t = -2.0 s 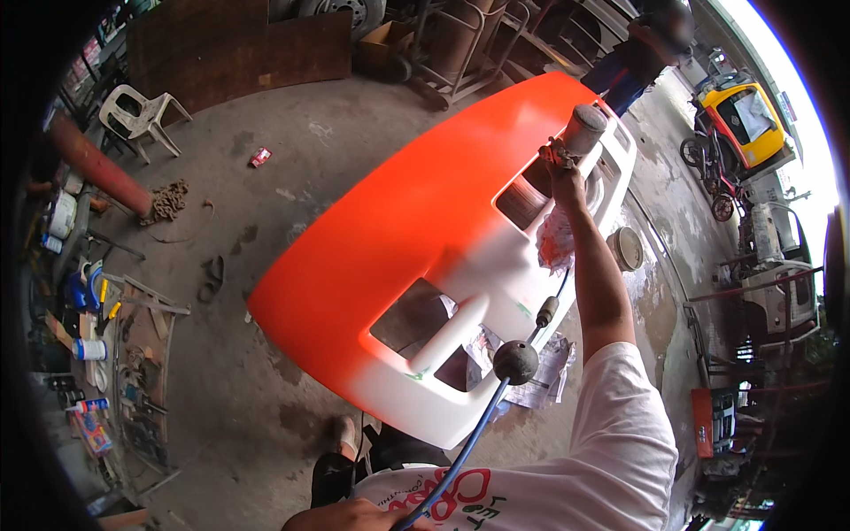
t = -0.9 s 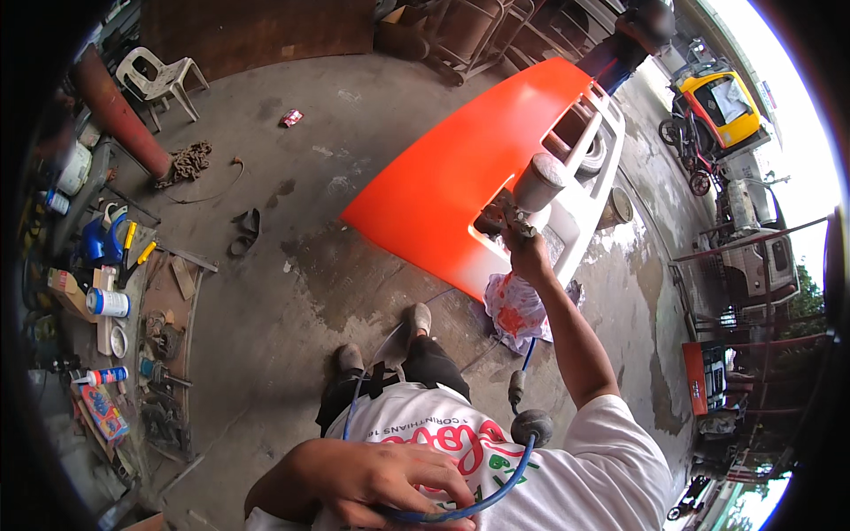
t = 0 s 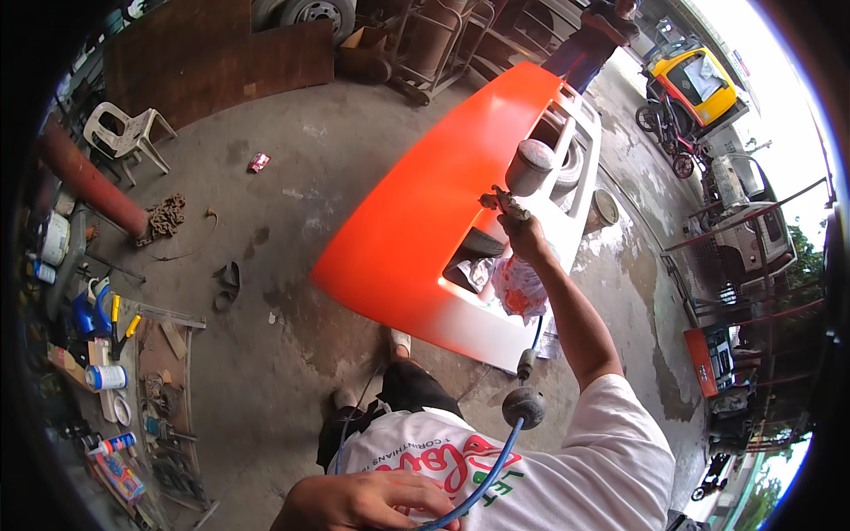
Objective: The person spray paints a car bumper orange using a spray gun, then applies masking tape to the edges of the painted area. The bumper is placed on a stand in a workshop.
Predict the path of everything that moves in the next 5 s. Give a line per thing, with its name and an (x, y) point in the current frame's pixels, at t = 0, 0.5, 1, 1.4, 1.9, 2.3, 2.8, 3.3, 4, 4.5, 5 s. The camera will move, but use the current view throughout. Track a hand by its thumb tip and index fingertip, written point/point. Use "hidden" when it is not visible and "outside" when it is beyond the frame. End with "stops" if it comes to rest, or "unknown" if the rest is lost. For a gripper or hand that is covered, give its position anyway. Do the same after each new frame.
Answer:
metal spray gun with paint cup and rag: (519, 185) (548, 107) (545, 119) (495, 200) (386, 341) (438, 255) (515, 131) (537, 95) (436, 222) (345, 318) (464, 150)
blue air hose with ball filter: (517, 425) (551, 226) (529, 243) (396, 468) outside outside (482, 276) (478, 197) (304, 502) outside (392, 368)
left hand: outside (537, 351)/(551, 329) (492, 384)/(515, 366) outside outside outside (351, 429)/(393, 413) (428, 316)/(454, 302) outside outside (233, 492)/(256, 495)
right hand: (503, 220)/(504, 210) (534, 124)/(532, 120) (527, 139)/(526, 135) (470, 234)/(469, 214) (367, 380)/(362, 357) (417, 294)/(410, 269) (497, 156)/(495, 143) (515, 108)/(520, 105) (412, 260)/(411, 241) (330, 357)/(332, 343) (443, 180)/(440, 166)

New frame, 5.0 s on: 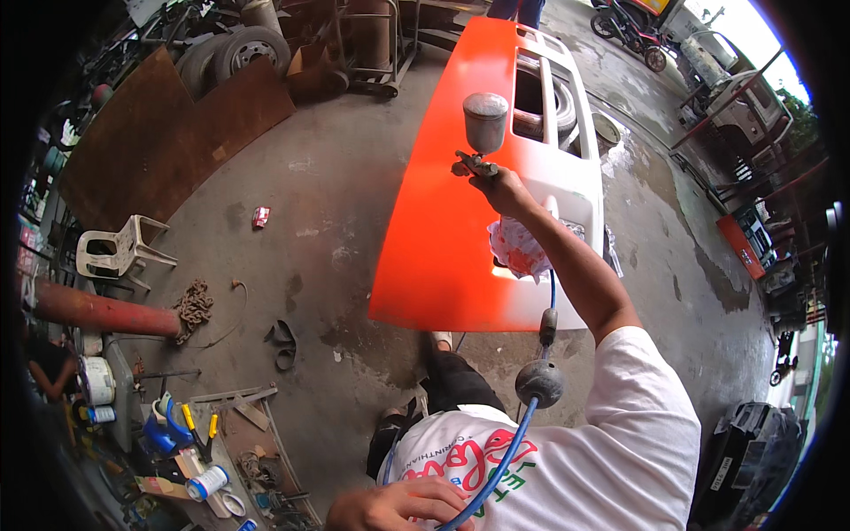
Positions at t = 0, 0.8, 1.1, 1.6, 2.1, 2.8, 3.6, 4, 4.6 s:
metal spray gun with paint cup and rag: (481, 142) (486, 29) (471, 47) (454, 151) (385, 330) (362, 296) (348, 269) (294, 315) (375, 111)
blue air hose with ball filter: (533, 404) (505, 144) (499, 145) (390, 468) outside (306, 377) (267, 231) (271, 172) (298, 100)
left hand: outside (490, 250)/(492, 242) (480, 265)/(502, 240) outside outside (242, 367)/(239, 379) (254, 155)/(253, 168) (264, 114)/(263, 126) (264, 75)/(265, 85)
right hand: (473, 180)/(464, 166) (482, 49)/(482, 43) (465, 66)/(461, 62) (441, 185)/(435, 177) (389, 370)/(375, 355) (335, 333)/(343, 308) (325, 253)/(340, 263) (301, 287)/(298, 291) (368, 101)/(364, 111)

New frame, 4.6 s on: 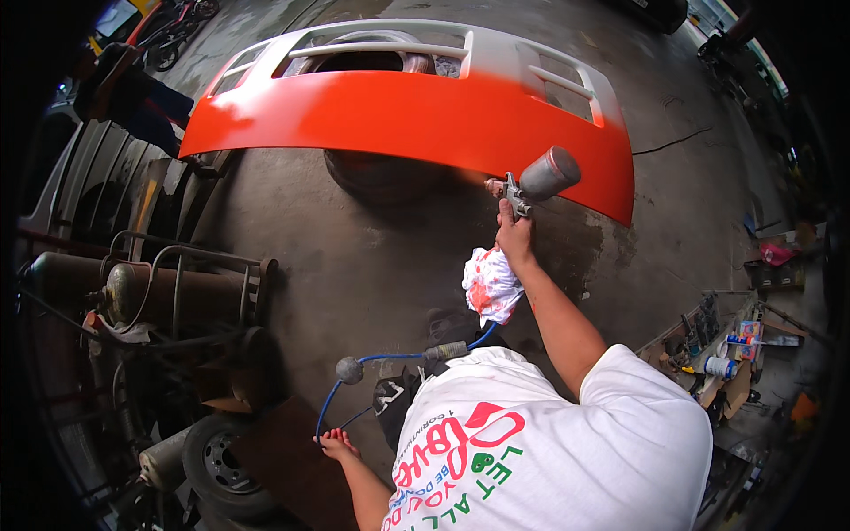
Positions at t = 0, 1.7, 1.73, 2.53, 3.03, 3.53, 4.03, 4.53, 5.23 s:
metal spray gun with paint cup and rag: (531, 186) (465, 229) (485, 234) (649, 277) (517, 262) (289, 206) (208, 185) (172, 169) (198, 167)
blue air hose with ball filter: (349, 370) (306, 283) (316, 283) (450, 295) (346, 298) (230, 303) (200, 306) (197, 309) (202, 299)
left hand: (312, 435)/(326, 430) (233, 305)/(240, 318) (240, 302)/(246, 315) (357, 280)/(351, 288) (271, 309)/(271, 315) (199, 342)/(207, 352) (197, 353)/(203, 360) (195, 332)/(202, 339) (199, 347)/(206, 356)
right hand: (502, 200)/(501, 212) (433, 233)/(443, 226) (452, 238)/(462, 233) (632, 263)/(637, 263) (487, 253)/(509, 253) (271, 217)/(285, 205) (198, 201)/(204, 186) (166, 184)/(170, 171) (187, 183)/(196, 170)

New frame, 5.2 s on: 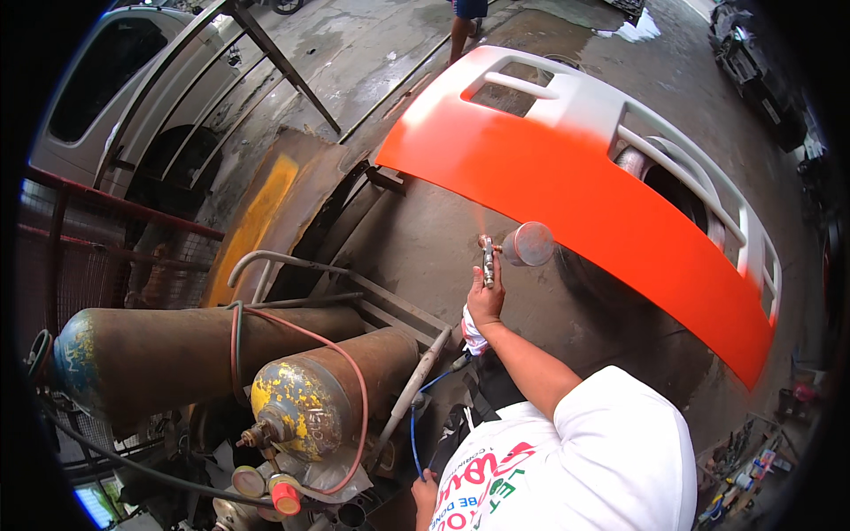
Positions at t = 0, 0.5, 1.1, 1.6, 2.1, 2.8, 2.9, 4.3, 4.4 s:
metal spray gun with paint cup and rag: (507, 252) (656, 413) (677, 476) (701, 506) (718, 494) (764, 452) (767, 443) (810, 379) (813, 383)
blue air hose with ball filter: (418, 401) (464, 415) (605, 479) (681, 480) (709, 451) (745, 413) (750, 414) (785, 406) (788, 409)
left hand: (426, 470)/(433, 477) (417, 474)/(408, 468) (631, 475)/(628, 472) (667, 512)/(669, 505) (694, 500)/(699, 489) (747, 458)/(751, 448) (750, 453)/(752, 444) (795, 398)/(793, 397) (795, 405)/(793, 403)
right hand: (477, 267)/(496, 251) (632, 410)/(650, 406) (668, 488)/(678, 478) (698, 507)/(703, 503) (718, 486)/(724, 487) (762, 442)/(760, 442) (763, 435)/(761, 434) (784, 417)/(782, 417) (781, 422)/(779, 423)

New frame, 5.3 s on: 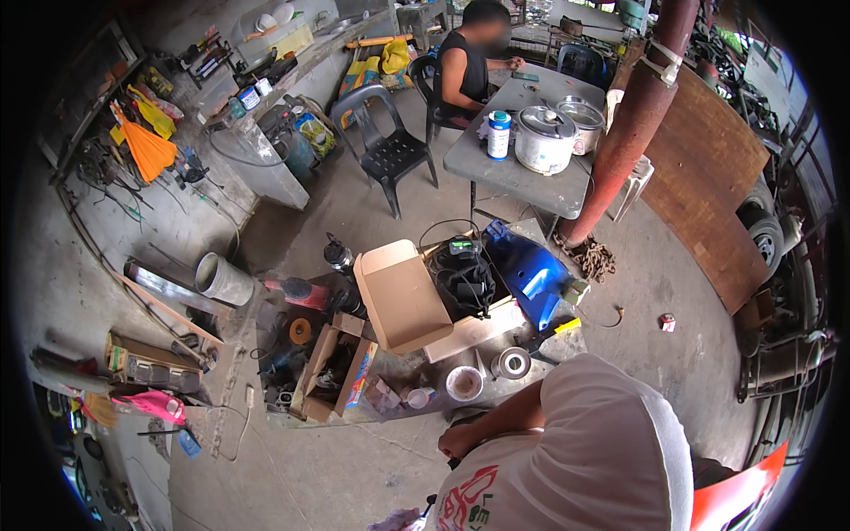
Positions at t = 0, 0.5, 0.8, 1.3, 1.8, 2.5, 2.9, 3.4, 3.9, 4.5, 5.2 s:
metal spray gun with paint cup and rag: outside outside outside outside outside outside (193, 517) (179, 467) (208, 452) (286, 505) (394, 507)
blue air hose with ball filter: (440, 524) (420, 514) (431, 527) outside outside (260, 514) (257, 497) (245, 504) hidden hidden hidden
left hand: (398, 501)/(398, 500) outside outside outside outside (231, 520)/(236, 516) (219, 516)/(225, 512) (210, 491)/(211, 489) (234, 488)/(236, 483) outside/(307, 527) outside
right hand: (453, 459)/(450, 455) (440, 466)/(440, 461) (425, 480)/(426, 476) (370, 483)/(370, 483) (418, 459)/(425, 455) (279, 450)/(290, 453) (309, 463)/(321, 466) (312, 511)/(321, 510) outside outside outside

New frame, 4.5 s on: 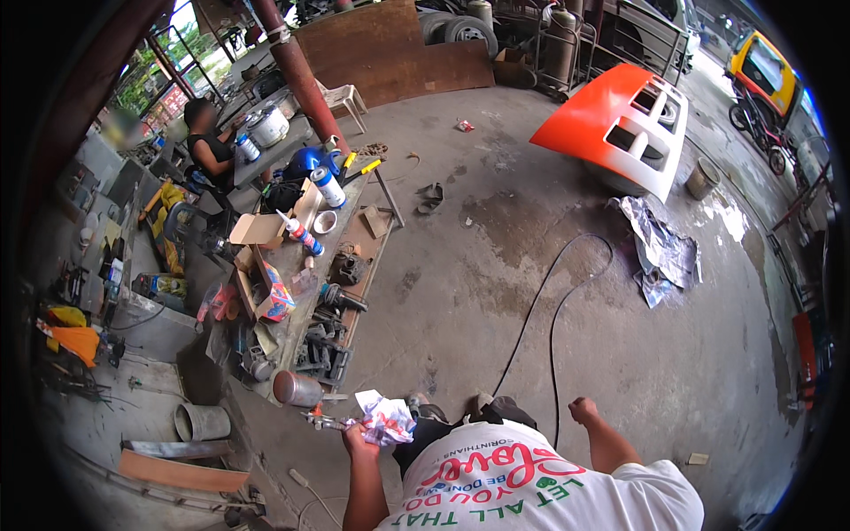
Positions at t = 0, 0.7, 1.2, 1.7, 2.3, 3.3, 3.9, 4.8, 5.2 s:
metal spray gun with paint cup and rag: (308, 402) (347, 287) (348, 256) (347, 273) (360, 333) (355, 305) (375, 251) (303, 350) (294, 381)
blue air hose with ball filter: hidden hidden (428, 312) (444, 313) (463, 314) (464, 304) (439, 309) (401, 315) (392, 330)
left hand: (361, 427)/(355, 418) (388, 329)/(379, 321) (386, 300)/(378, 289) (405, 299)/(395, 296) (424, 334)/(413, 336) (415, 322)/(404, 319) (426, 289)/(417, 280) (357, 347)/(349, 347) (344, 372)/(336, 371)
right hand: (567, 405)/(569, 407) (557, 375)/(559, 377) (541, 363)/(545, 366) (577, 320)/(578, 324) (549, 276)/(553, 277) (559, 303)/(561, 305) (540, 296)/(541, 300) (450, 286)/(452, 289) (434, 293)/(437, 294)

